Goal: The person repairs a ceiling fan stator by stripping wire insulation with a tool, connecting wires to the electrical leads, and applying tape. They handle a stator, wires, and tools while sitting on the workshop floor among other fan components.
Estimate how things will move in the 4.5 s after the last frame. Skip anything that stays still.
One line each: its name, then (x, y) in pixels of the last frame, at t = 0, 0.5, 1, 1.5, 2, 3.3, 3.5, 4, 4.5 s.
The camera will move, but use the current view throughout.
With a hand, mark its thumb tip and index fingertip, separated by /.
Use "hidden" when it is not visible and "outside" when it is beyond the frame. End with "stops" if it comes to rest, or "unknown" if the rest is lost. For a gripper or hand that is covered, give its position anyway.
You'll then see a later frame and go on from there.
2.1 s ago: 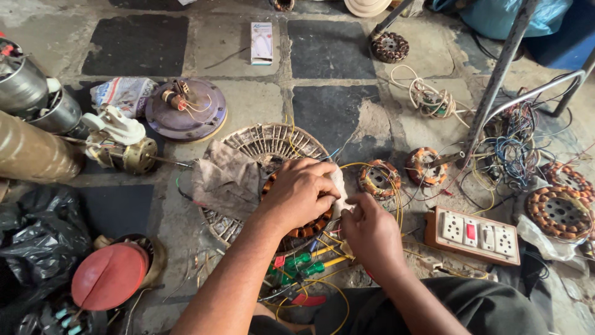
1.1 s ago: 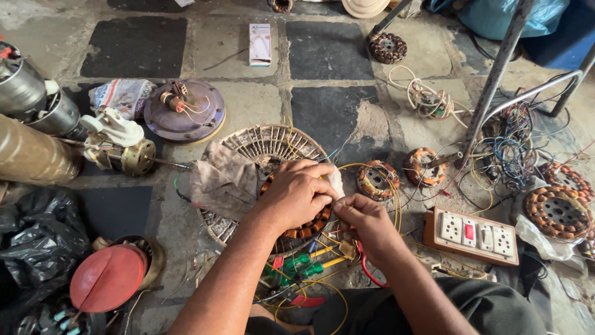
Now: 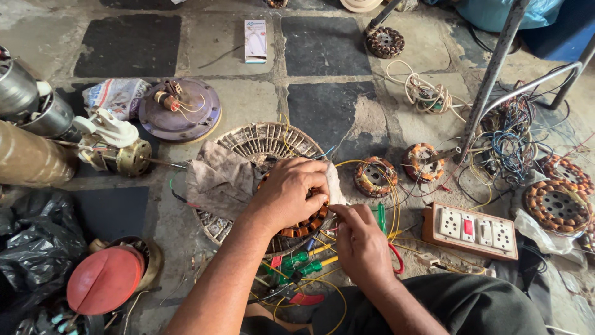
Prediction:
copper-wound stator with white sleeves: (292, 202) (293, 201) (289, 201) (290, 203) (291, 204) (291, 196) (297, 200) (297, 217) (288, 205)
slim green-handled screwdriver: (382, 220) (377, 215) (417, 187) (382, 189) (373, 201) (353, 216) (404, 215) (364, 248) (337, 270)
left hand: (326, 198)/(323, 193) (328, 197)/(322, 191) (324, 196)/(317, 193) (323, 202)/(318, 197) (320, 203)/(322, 197) (322, 198)/(323, 194) (323, 202)/(329, 193) (320, 250)/(266, 190) (324, 231)/(320, 212)
right hand: (343, 227)/(334, 207) (373, 227)/(386, 231) (420, 188)/(411, 188) (372, 195)/(373, 187) (347, 209)/(362, 197) (336, 218)/(345, 206) (375, 213)/(387, 202) (359, 249)/(352, 213) (357, 255)/(344, 239)

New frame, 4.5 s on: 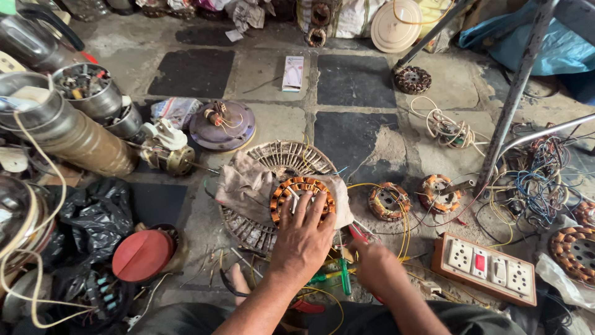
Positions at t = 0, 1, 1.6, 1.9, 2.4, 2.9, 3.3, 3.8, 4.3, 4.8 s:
copper-wound stator with white sleeves: (303, 205) (291, 195) (296, 194) stops
slim green-handled screwdriver: (345, 275) (334, 255) (378, 218) (363, 236) (360, 238) (360, 260) (360, 275) stops
left hand: (332, 231)/(330, 213) (300, 227)/(305, 224) (309, 227)/(311, 220) (306, 230)/(312, 218) (305, 231)/(311, 215) (271, 244)/(267, 242) outside (286, 253)/(288, 260) (309, 235)/(309, 239) outside
right hand: (365, 264)/(355, 249) (342, 259)/(345, 248) (365, 214)/(363, 210) (346, 229)/(347, 222) (342, 229)/(344, 222) (377, 265)/(373, 249) (372, 296)/(371, 277) (365, 303)/(367, 290) (402, 323)/(400, 309) outside

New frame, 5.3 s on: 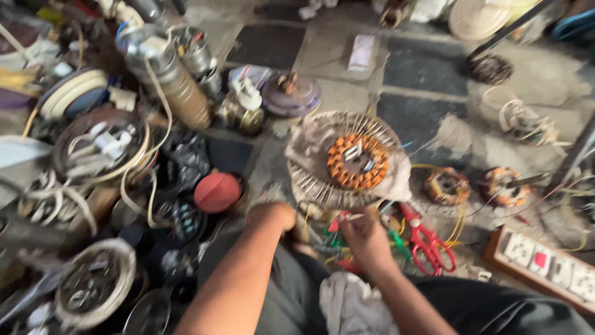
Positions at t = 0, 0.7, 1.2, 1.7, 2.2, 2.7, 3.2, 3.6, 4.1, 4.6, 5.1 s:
two-probe test lead with yellow wire: (321, 233) (303, 222) (300, 203) (301, 203) (305, 201) (315, 200) (354, 219) (381, 216) (420, 157) stops
left hand: (285, 218)/(279, 212) (287, 209)/(299, 212) (279, 198)/(286, 200) (291, 199)/(297, 199) (288, 205)/(292, 203) (308, 198)/(314, 197) (366, 224)/(361, 224) (381, 223)/(383, 216) (355, 152)/(353, 146) (350, 148)/(349, 144) (344, 147)/(342, 143)
right hand: (339, 224)/(349, 216) (329, 274)/(325, 266) (556, 246)/(551, 236) (458, 255)/(472, 260) (549, 248)/(557, 243) (550, 257)/(545, 257) (391, 245)/(381, 237) (398, 214)/(380, 214) (421, 180)/(413, 182) stops

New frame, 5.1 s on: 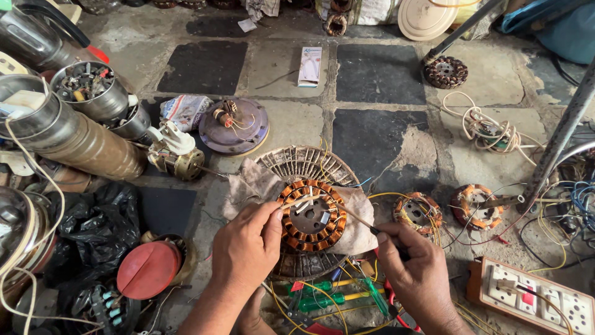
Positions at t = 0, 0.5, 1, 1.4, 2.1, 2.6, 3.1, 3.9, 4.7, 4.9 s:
two-probe test lead with yellow wire: (374, 230) (366, 237) (369, 235) (381, 238) (378, 242) (394, 235) (431, 243) (243, 313) (236, 311) (212, 315)
left hand: (277, 213)/(276, 205) (284, 217)/(281, 212) (283, 217)/(280, 212) (283, 215)/(281, 211) (283, 215)/(281, 212) (282, 217)/(280, 210) (277, 234)/(280, 233) (241, 268)/(246, 267) (235, 280)/(244, 287) (210, 288)/(224, 298)
right hand: (381, 239)/(380, 235) (373, 244)/(370, 241) (375, 244)/(372, 240) (389, 244)/(389, 243) (387, 246)/(384, 247) (404, 241)/(401, 242) (433, 258)/(421, 243) (497, 277)/(492, 246) (523, 271)/(540, 259) (515, 268)/(527, 255)

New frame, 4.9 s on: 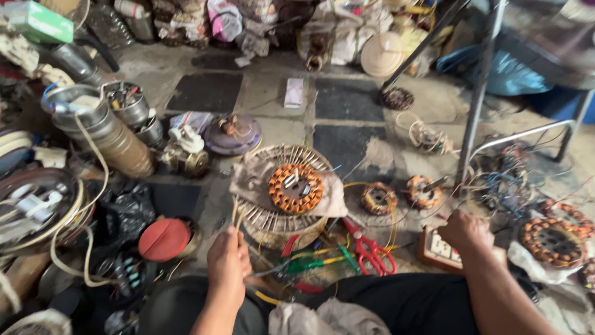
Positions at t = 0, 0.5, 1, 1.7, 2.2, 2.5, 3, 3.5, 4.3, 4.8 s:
copper-wound stator with white sleeves: (296, 188) (296, 188) (296, 188) (296, 188) (296, 188) (296, 188) (296, 188) (296, 188) (305, 191) (307, 193)
two-probe test lead with yellow wire: (235, 242) (329, 274) (384, 258) (386, 250) (391, 255) stops
thin black wire sleeve: hidden hidden hidden hidden (306, 274) (290, 245) (302, 242) (329, 227) hidden hidden
left hand: (232, 229)/(241, 238) (324, 264)/(332, 269) (343, 252)/(345, 246) (276, 255)/(280, 251) (286, 277)/(293, 264) (239, 243)/(244, 237) (222, 196)/(220, 207) (317, 233)/(317, 232) (313, 211)/(309, 209) (305, 211)/(307, 209)
right hand: (446, 228)/(454, 220) (331, 292)/(329, 276) (390, 242)/(383, 248) (391, 231)/(413, 212) (317, 277)/(310, 270) (334, 260)/(329, 259) (332, 257)/(330, 252) (344, 234)/(340, 230) (280, 310)/(311, 281) (297, 312)/(315, 293)

